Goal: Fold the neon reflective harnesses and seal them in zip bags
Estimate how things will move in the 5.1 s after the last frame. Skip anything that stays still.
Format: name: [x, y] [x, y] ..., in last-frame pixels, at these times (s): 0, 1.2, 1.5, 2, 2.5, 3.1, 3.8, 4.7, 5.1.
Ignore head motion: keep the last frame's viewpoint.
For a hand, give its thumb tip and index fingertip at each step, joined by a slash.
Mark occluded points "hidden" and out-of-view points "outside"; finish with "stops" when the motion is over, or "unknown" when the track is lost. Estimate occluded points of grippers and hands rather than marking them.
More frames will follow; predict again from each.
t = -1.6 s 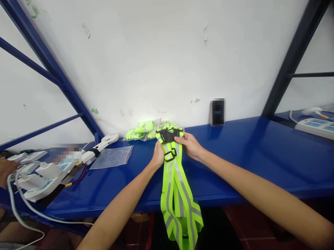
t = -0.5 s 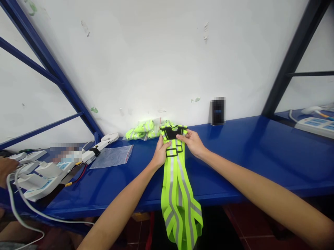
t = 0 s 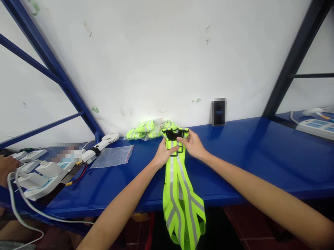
neon reflective harness: [179, 182] [177, 182] [176, 180] [177, 181] [182, 182] [185, 183] [176, 178] [179, 178] [178, 174]
left hand: [180, 147]/[174, 136] [173, 145]/[171, 140] [172, 143]/[172, 140] [173, 143]/[172, 139] [176, 148]/[173, 139] [170, 138]/[173, 139] [170, 144]/[166, 135] [167, 145]/[167, 139] [162, 139]/[166, 132]
right hand: [177, 138]/[177, 129] [177, 145]/[175, 136] [177, 143]/[176, 134] [177, 146]/[176, 134] [180, 144]/[176, 134] [180, 142]/[174, 135] stops

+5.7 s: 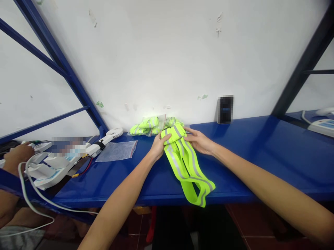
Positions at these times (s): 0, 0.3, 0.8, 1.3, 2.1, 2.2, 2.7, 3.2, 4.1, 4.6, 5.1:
neon reflective harness: [185, 160] [186, 163] [181, 159] [178, 147] [181, 150] [181, 150] [180, 152] [179, 152] [179, 142] [182, 141] [184, 137]
left hand: [172, 135]/[171, 131] [174, 139]/[171, 131] [174, 137]/[170, 129] [174, 136]/[172, 136] [177, 137]/[172, 139] [177, 138]/[174, 137] [182, 145]/[178, 136] [181, 146]/[174, 128] [178, 141]/[174, 129] [179, 142]/[178, 133] [178, 138]/[175, 143]
right hand: [184, 138]/[180, 128] [181, 145]/[178, 131] [182, 137]/[181, 133] [186, 129]/[184, 127] [184, 136]/[184, 124] [184, 135]/[185, 124] [184, 138]/[180, 130] [184, 142]/[179, 136] [181, 140]/[181, 131] [184, 134]/[183, 127] [187, 128]/[186, 124]

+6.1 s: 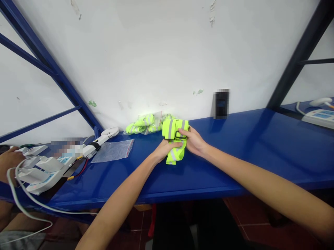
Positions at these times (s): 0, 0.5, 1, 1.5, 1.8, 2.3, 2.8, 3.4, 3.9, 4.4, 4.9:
neon reflective harness: [175, 138] [176, 138] [175, 140] [176, 138] [175, 141] [177, 139] [177, 144] [176, 144] [174, 145] [177, 136] [176, 136]
clear zip bag: [113, 151] [113, 151] [113, 151] [113, 151] [113, 151] [113, 151] [113, 151] [113, 151] [113, 151] [112, 152] [147, 146]
left hand: [182, 145]/[182, 136] [183, 147]/[181, 138] [182, 150]/[181, 142] [179, 143]/[178, 136] [176, 143]/[175, 136] [169, 139]/[177, 137] [175, 137]/[174, 137] [169, 133]/[169, 140] [162, 130]/[164, 134] [135, 146]/[131, 146] [163, 142]/[160, 139]
right hand: [178, 129]/[177, 123] [179, 134]/[178, 123] [179, 134]/[176, 125] [179, 139]/[173, 127] [179, 141]/[171, 133] [178, 136]/[175, 135] [177, 134]/[178, 141] [173, 144]/[169, 133] [172, 153]/[169, 136] [176, 141]/[176, 127] [175, 137]/[177, 127]

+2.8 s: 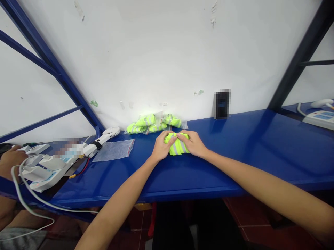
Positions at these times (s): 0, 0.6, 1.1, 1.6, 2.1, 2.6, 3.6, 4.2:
neon reflective harness: [177, 144] [177, 144] [175, 144] [178, 136] [177, 136] [178, 136] [177, 140] [177, 143]
clear zip bag: [114, 150] [114, 150] [114, 150] [113, 151] [149, 145] [155, 143] stops
left hand: [176, 137]/[175, 137] [169, 132]/[170, 139] [163, 130]/[165, 134] [136, 145]/[132, 145] [163, 141]/[161, 139] [167, 138]/[162, 135] [176, 152]/[170, 130] [179, 155]/[175, 133]
right hand: [178, 134]/[179, 140] [173, 144]/[169, 132] [173, 152]/[170, 136] [177, 141]/[176, 127] [176, 137]/[178, 127] [177, 134]/[179, 126] [176, 139]/[177, 131] [178, 136]/[178, 135]

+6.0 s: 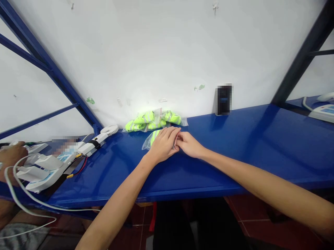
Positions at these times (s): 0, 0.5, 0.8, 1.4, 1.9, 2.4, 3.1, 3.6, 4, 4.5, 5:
neon reflective harness: [158, 138] [156, 156] [158, 158] [162, 158] [171, 158] stops
clear zip bag: [160, 140] [161, 154] [162, 155] [164, 157] [171, 157] stops
left hand: [177, 145]/[182, 130] [164, 119]/[170, 111] [169, 131]/[169, 137] [172, 139]/[168, 142] [173, 133]/[173, 136] [172, 133]/[172, 136] [172, 133]/[172, 136] [173, 133]/[172, 136] [175, 134]/[174, 136] [175, 135]/[175, 137] [173, 135]/[172, 138]
right hand: [175, 143]/[172, 144] [170, 143]/[166, 148] [171, 144]/[173, 148] [175, 146]/[176, 142] [179, 137]/[178, 139] [178, 136]/[178, 140] [178, 137]/[178, 140] [178, 137]/[179, 139] [177, 137]/[178, 140] stops

